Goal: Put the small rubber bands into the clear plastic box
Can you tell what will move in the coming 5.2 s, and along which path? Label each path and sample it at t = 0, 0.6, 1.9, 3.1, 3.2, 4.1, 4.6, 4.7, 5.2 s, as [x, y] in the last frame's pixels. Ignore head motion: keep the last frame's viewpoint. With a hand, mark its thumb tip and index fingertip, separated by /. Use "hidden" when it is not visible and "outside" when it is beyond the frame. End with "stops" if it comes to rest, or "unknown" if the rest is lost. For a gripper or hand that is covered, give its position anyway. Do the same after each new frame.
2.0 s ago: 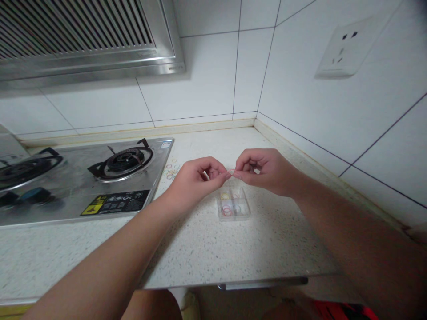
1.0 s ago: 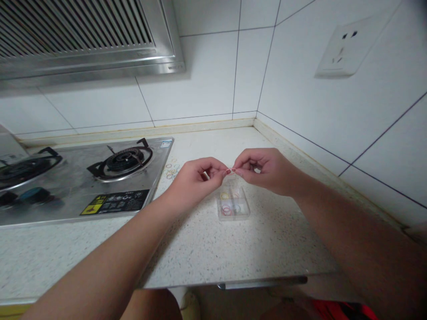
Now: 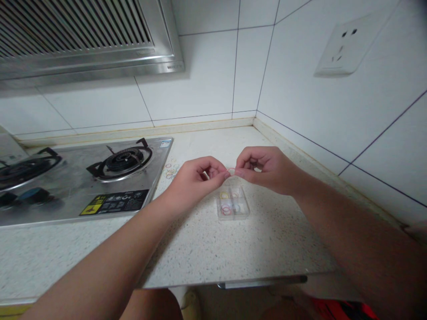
pink rubber band: [232, 173] [234, 205] hidden hidden hidden hidden hidden hidden hidden
pale pinkish-white rubber band: hidden hidden hidden hidden hidden hidden [211, 167] [219, 169] [227, 169]
left hand: [230, 173]/[226, 177] [233, 206]/[230, 206] [171, 147]/[171, 153] [167, 168]/[166, 169] [168, 168]/[167, 169] [170, 159]/[168, 161] [209, 162]/[205, 170] [216, 164]/[211, 172] [224, 166]/[222, 170]
right hand: [235, 175]/[238, 172] [238, 164]/[240, 168] [244, 159]/[246, 164] [243, 160]/[246, 164] [243, 160]/[246, 164] [243, 162]/[245, 166] [231, 173]/[232, 175] [230, 173]/[229, 174] [227, 175]/[229, 173]

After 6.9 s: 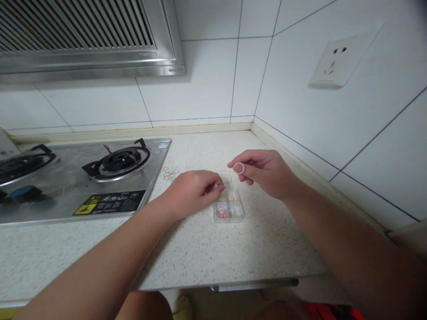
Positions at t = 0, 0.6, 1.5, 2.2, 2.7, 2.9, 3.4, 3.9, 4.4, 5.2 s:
right hand: [233, 168]/[227, 167] [231, 174]/[224, 171] [235, 165]/[236, 168] [235, 171]/[237, 165] [234, 173]/[236, 162] [233, 174]/[235, 163] [234, 170]/[228, 157] [234, 170]/[227, 155] [233, 170]/[231, 163] [235, 164]/[231, 161]

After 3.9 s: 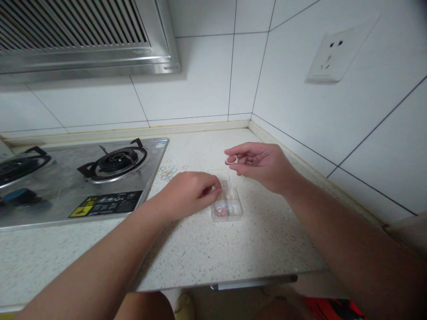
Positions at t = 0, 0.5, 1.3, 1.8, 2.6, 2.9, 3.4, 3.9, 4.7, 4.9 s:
pale pinkish-white rubber band: [232, 160] [233, 162] [232, 161] [234, 155] [236, 154] [234, 157] [234, 158] [228, 177] [226, 191] hidden
left hand: [217, 192]/[216, 196] [216, 192]/[216, 197] [216, 192]/[216, 197] [217, 193]/[217, 197] [217, 193]/[217, 198] [217, 192]/[218, 196] [217, 191]/[217, 196] [215, 191]/[214, 195] [213, 189]/[211, 195] [212, 184]/[209, 189]
right hand: [230, 168]/[224, 153] [229, 168]/[228, 161] [231, 162]/[228, 159] [236, 155]/[228, 150] [237, 155]/[227, 151] [234, 156]/[234, 153] [234, 157]/[234, 157] [231, 177]/[229, 177] [230, 191]/[226, 193] [231, 180]/[228, 182]

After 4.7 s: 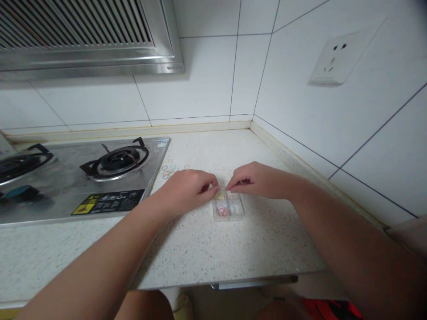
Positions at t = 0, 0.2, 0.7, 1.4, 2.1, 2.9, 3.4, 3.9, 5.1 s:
pale green rubber band: hidden hidden hidden hidden [179, 161] [221, 174] [223, 171] stops
left hand: [215, 189]/[213, 195] [214, 184]/[211, 189] [173, 149]/[174, 151] [170, 172]/[169, 172] [178, 159]/[177, 162] [219, 170]/[218, 176] [222, 170]/[221, 174] [225, 171]/[224, 177] [225, 177]/[224, 182]
right hand: [232, 191]/[227, 193] [233, 180]/[230, 182] [239, 172]/[238, 174] [239, 172]/[239, 174] [239, 172]/[239, 174] [226, 178]/[225, 179] [226, 174]/[227, 175] [227, 172]/[229, 174] [229, 173]/[230, 174]

